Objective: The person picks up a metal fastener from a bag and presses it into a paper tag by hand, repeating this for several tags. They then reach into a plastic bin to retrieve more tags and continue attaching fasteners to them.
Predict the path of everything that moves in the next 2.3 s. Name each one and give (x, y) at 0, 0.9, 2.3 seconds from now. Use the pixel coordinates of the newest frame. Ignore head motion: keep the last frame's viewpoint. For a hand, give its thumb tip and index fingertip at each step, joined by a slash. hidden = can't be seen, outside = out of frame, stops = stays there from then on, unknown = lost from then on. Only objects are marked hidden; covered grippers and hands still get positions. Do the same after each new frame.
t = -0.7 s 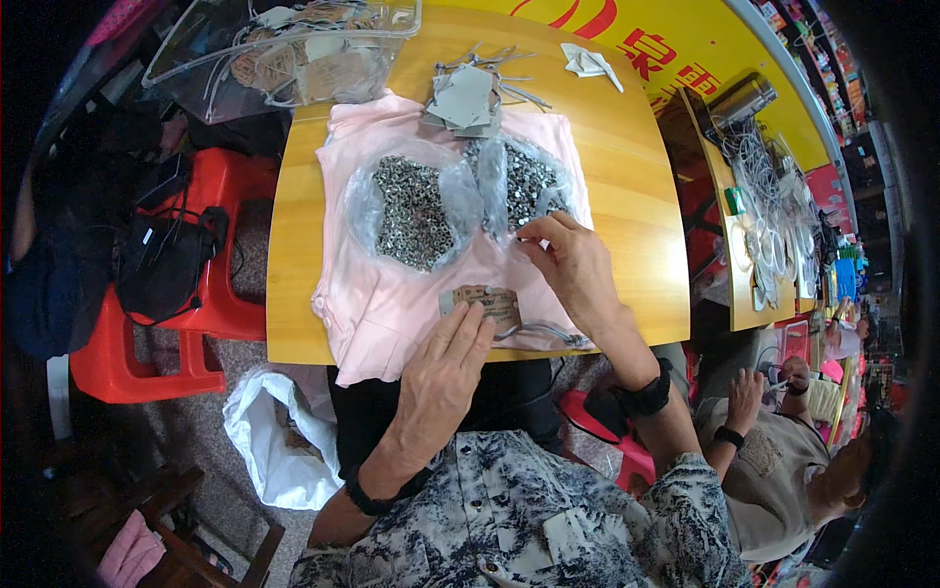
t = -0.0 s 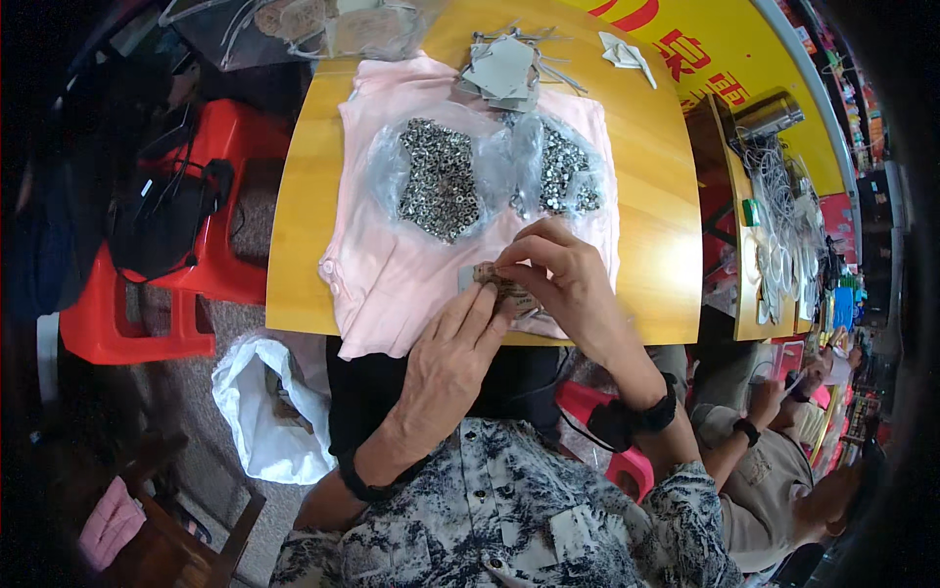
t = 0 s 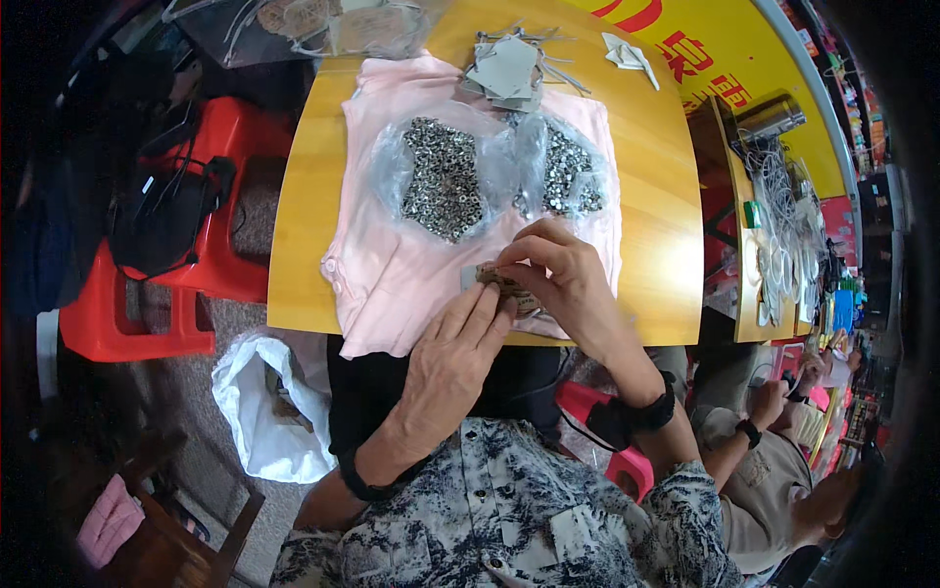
brown paper tag with grey strings: (498, 288) (503, 293) (610, 274)
left hand: (487, 344)/(505, 301) (491, 347)/(511, 308) outside
right hand: (508, 271)/(507, 261) (497, 275)/(501, 266) (649, 297)/(652, 291)

